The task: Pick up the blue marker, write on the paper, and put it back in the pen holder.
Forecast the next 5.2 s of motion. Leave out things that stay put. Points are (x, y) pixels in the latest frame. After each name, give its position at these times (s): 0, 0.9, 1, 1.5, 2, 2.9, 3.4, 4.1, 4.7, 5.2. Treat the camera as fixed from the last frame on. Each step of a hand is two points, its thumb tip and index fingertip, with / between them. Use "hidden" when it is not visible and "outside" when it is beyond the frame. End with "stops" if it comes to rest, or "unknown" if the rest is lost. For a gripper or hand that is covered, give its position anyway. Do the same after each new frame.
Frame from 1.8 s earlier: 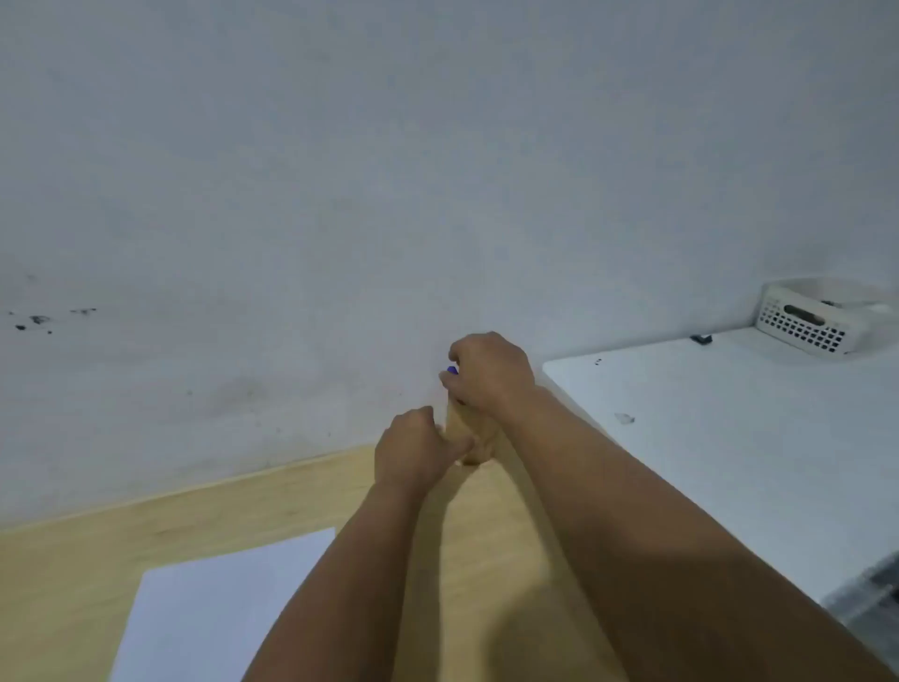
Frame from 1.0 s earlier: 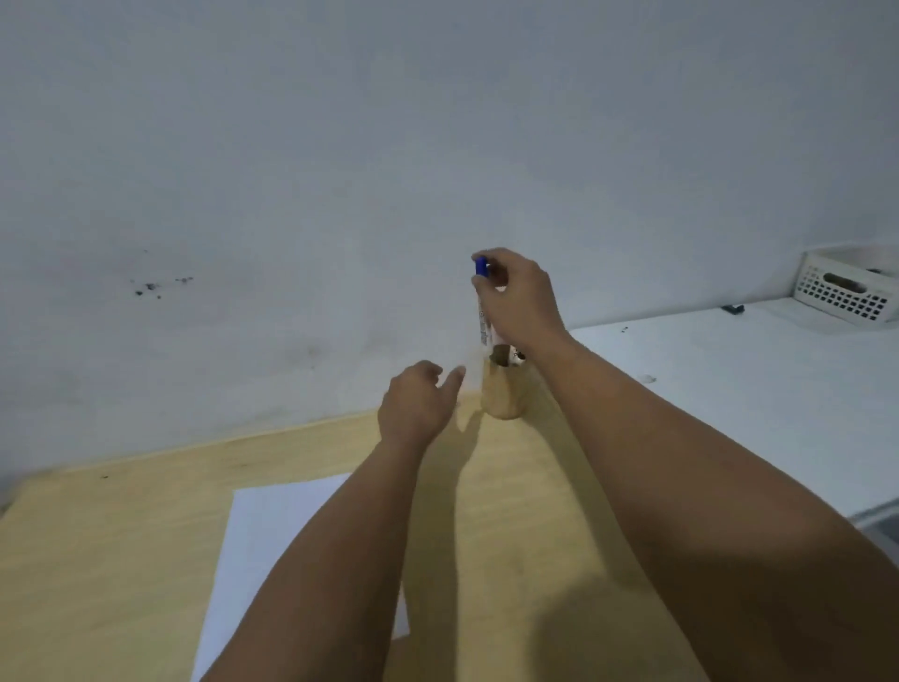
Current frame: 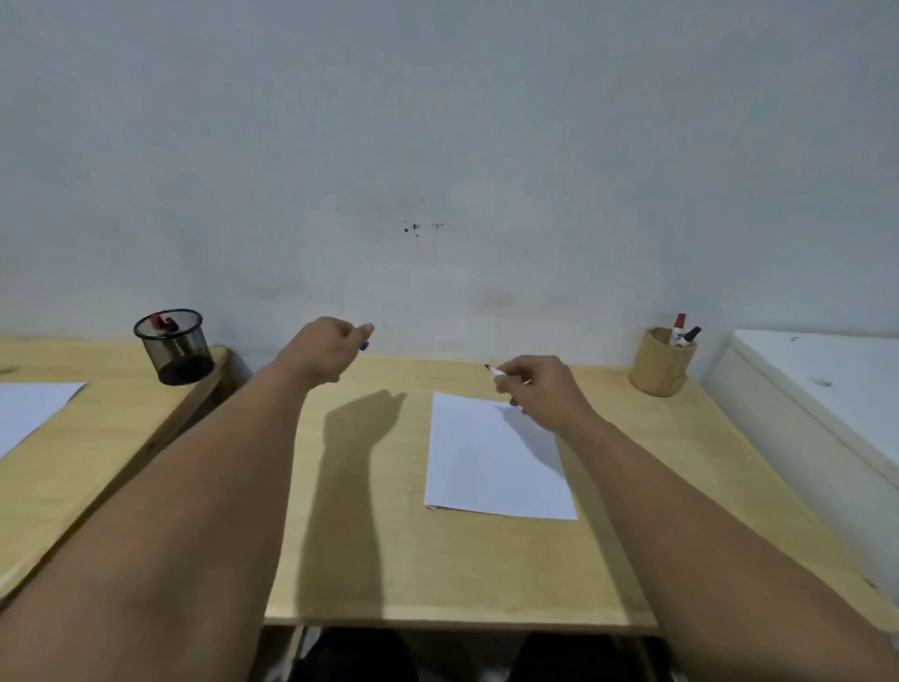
blue marker: (511, 381) (517, 381) (513, 393) (483, 384) (473, 383) (477, 386) (474, 387) (471, 386) (480, 373) (473, 420)
blue marker cap: (364, 345) (399, 397) (399, 402) (399, 402) (399, 402) (399, 402) (399, 402) (399, 402) (400, 403) (441, 365)
left hand: (367, 320)/(360, 355) (444, 444)/(431, 430) (451, 465)/(436, 448) (462, 463)/(443, 421) (460, 469)/(444, 419) (460, 471)/(440, 421) (461, 473)/(440, 421) (461, 471)/(441, 422) (411, 408)/(407, 389) (434, 360)/(437, 360)
right hand: (499, 380)/(496, 380) (484, 377)/(484, 378) (485, 384)/(481, 389) (455, 378)/(450, 386) (442, 373)/(449, 393) (455, 388)/(458, 401) (451, 392)/(452, 405) (447, 391)/(449, 405) (461, 378)/(459, 367) (468, 395)/(475, 380)

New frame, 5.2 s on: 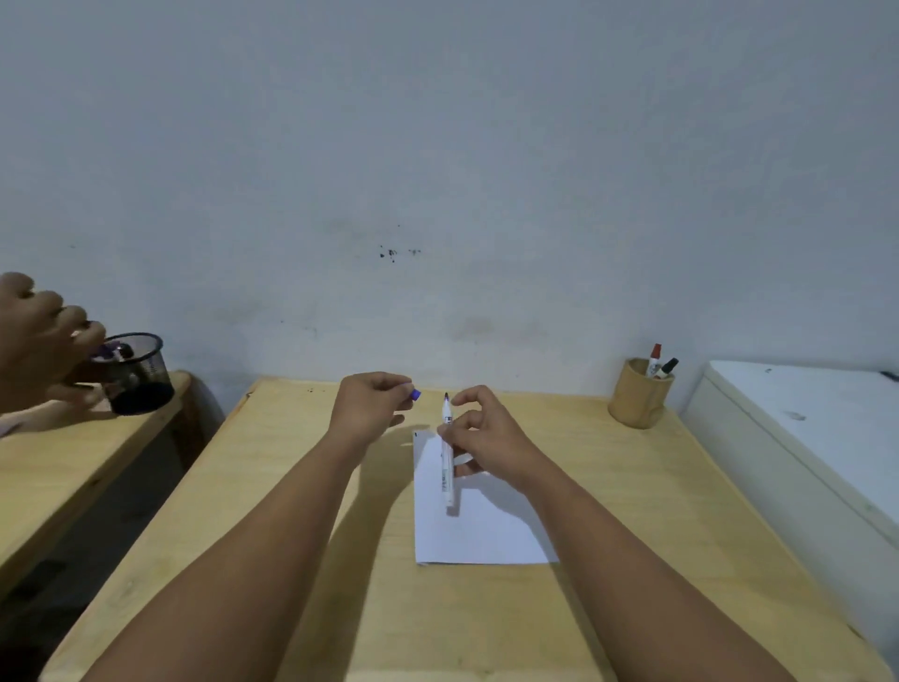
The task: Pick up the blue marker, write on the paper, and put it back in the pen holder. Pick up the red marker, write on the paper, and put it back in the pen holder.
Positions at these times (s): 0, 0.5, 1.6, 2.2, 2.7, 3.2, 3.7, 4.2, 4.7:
blue marker: (447, 454) (509, 440) (662, 351) (664, 369) stops
red marker: (652, 366) (652, 366) hidden (671, 342) (611, 374) (466, 419) (498, 361) (468, 398) (456, 416)
blue marker cap: (414, 395) (472, 394) hidden (678, 356) stops
red marker cap: (656, 350) (656, 350) hidden (680, 312) (571, 337) (380, 363) (381, 396) (383, 427) (382, 434)
left hand: (407, 389)/(411, 390) (467, 387)/(472, 386) (669, 395)/(640, 362) (675, 395)/(644, 363) (565, 333)/(549, 370) (387, 342)/(383, 372) (385, 425)/(374, 435) (428, 487)/(414, 452) (427, 513)/(408, 453)
right hand: (443, 427)/(450, 411) (492, 424)/(485, 419) (654, 329)/(665, 339) (677, 317)/(676, 324) (590, 344)/(578, 347) (452, 415)/(458, 421) (467, 372)/(465, 365) (434, 388)/(437, 412) (430, 422)/(434, 434)

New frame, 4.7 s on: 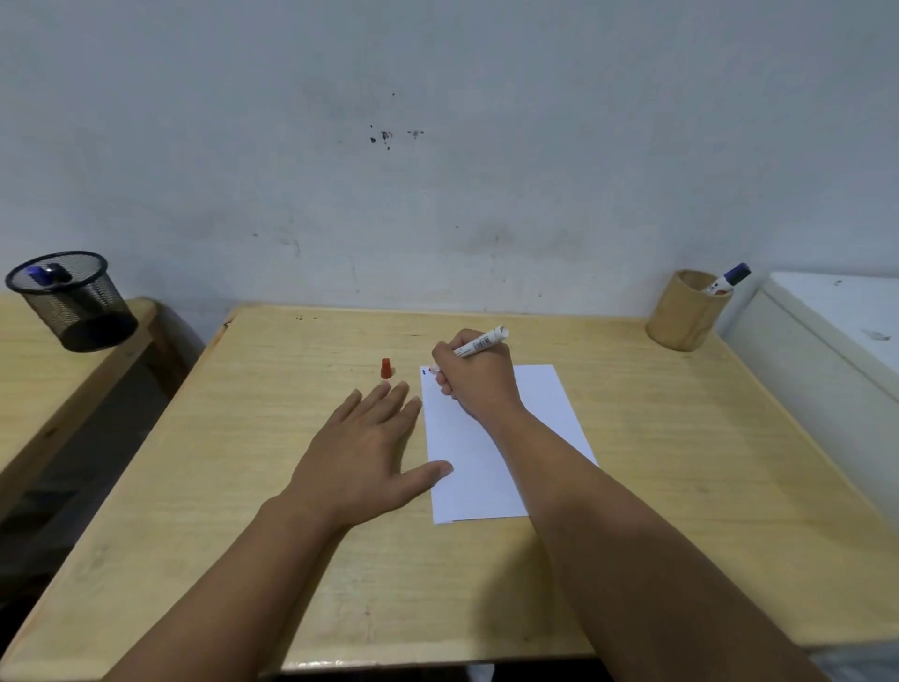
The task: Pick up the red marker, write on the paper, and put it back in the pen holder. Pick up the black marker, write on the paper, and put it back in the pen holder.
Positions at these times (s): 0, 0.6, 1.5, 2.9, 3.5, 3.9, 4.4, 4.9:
red marker: (473, 346) (470, 346) (466, 349) (463, 349) (609, 298) (747, 242) (726, 284) (726, 284)
red marker cap: (386, 368) (386, 368) (386, 368) (426, 318) (597, 277) (773, 193) (756, 235) (741, 272)
left hand: (445, 460)/(418, 390) (454, 496)/(420, 388) (453, 507)/(419, 387) (416, 306)/(425, 310) (595, 241)/(600, 269) (709, 318)/(658, 272) (725, 319)/(689, 291) (719, 324)/(686, 292)
right hand: (442, 353)/(447, 367) (434, 354)/(438, 372) (433, 355)/(439, 374) (456, 346)/(449, 341) (598, 296)/(596, 285) (748, 219)/(757, 211) (731, 262)/(742, 244) (724, 275)/(745, 269)

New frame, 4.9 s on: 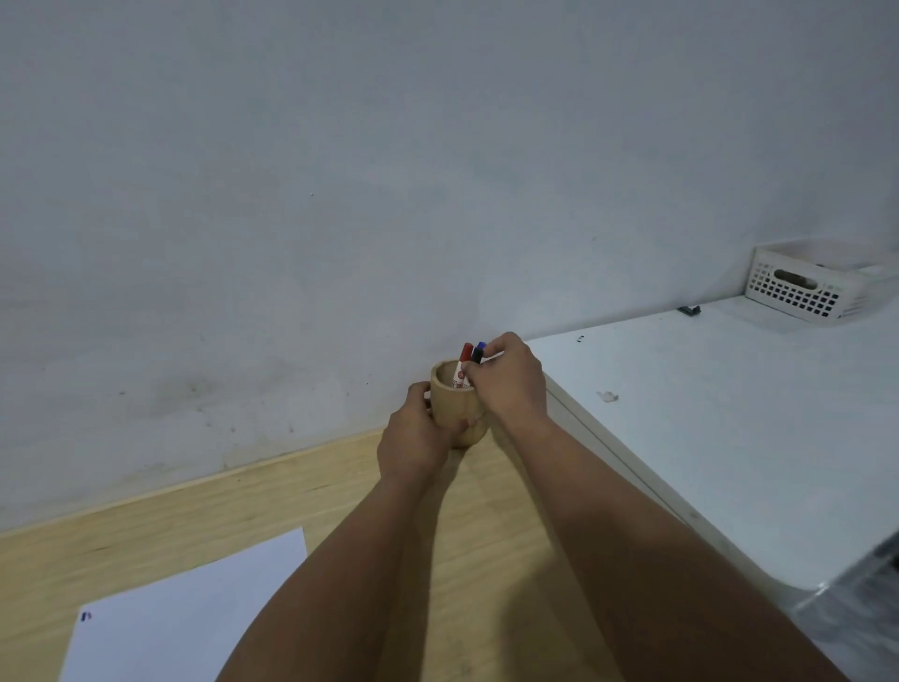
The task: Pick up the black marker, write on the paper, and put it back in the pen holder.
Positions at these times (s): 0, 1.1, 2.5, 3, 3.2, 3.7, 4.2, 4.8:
black marker: (471, 370) (18, 637) (143, 550) (149, 565) (141, 567) (134, 571) (119, 573) (120, 629)
black marker cap: (476, 356) outside outside outside outside outside outside (49, 573)
left hand: (475, 419)/(442, 388) outside outside outside outside outside outside outside
right hand: (469, 364)/(485, 355) outside (68, 553)/(86, 590) (107, 574)/(101, 613) (102, 582)/(87, 631) (89, 592)/(84, 635) (16, 577)/(81, 610) (89, 574)/(67, 573)

